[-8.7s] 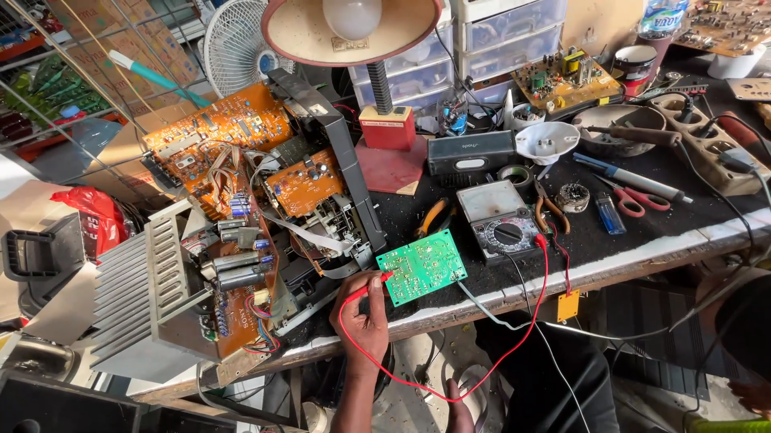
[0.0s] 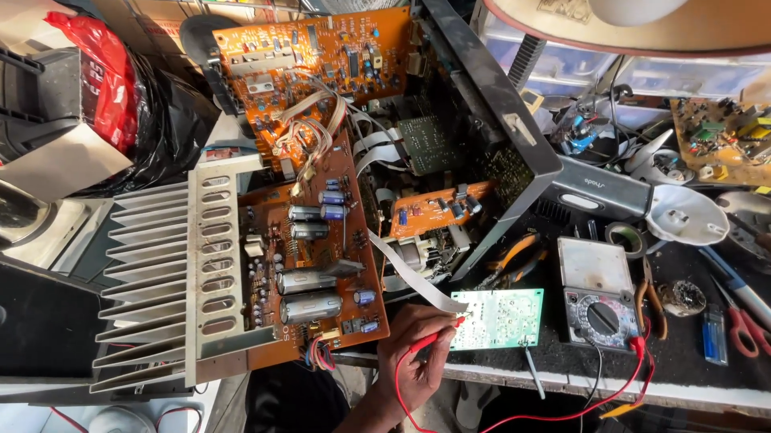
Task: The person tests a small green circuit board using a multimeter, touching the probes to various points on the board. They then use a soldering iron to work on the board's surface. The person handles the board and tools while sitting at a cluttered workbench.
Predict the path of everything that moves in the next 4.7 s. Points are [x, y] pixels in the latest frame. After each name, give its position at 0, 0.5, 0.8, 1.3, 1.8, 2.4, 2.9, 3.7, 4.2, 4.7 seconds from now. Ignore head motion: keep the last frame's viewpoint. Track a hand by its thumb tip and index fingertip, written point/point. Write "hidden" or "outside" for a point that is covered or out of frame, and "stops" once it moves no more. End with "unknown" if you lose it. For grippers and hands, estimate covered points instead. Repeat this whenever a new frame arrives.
black multimeter probe: [534, 372] [534, 372] [534, 372] [517, 382] [514, 379] [508, 376] stops

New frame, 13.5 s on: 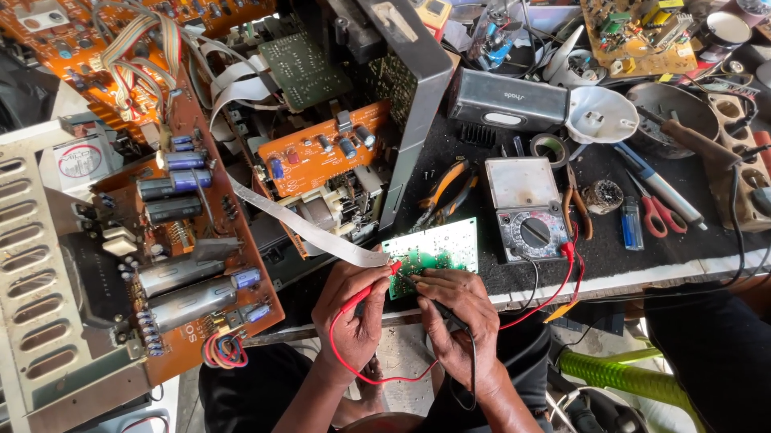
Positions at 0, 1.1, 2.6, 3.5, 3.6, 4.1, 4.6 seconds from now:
red multimeter probe: [371, 287] [371, 288] [371, 288] [360, 286] stops
left hand: [383, 280]/[389, 269] [383, 280]/[390, 268] [384, 280]/[391, 268] [366, 281]/[377, 269] [361, 284]/[372, 272] stops

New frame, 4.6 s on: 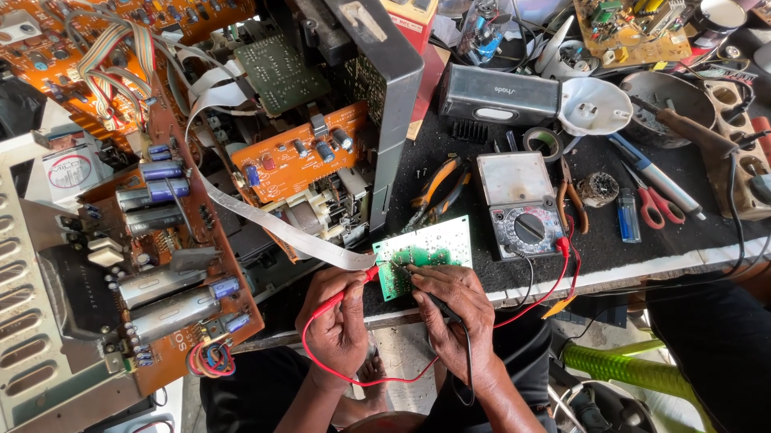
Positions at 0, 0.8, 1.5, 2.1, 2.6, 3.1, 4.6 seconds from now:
red multimeter probe: [347, 290] [352, 288] [354, 288] [355, 288] [355, 287] [355, 287] [363, 286]
left hand: [352, 286]/[363, 278] [356, 285]/[368, 271] [360, 284]/[370, 272] [361, 281]/[370, 273] [362, 281]/[370, 272] [362, 283]/[370, 272] [368, 284]/[376, 271]

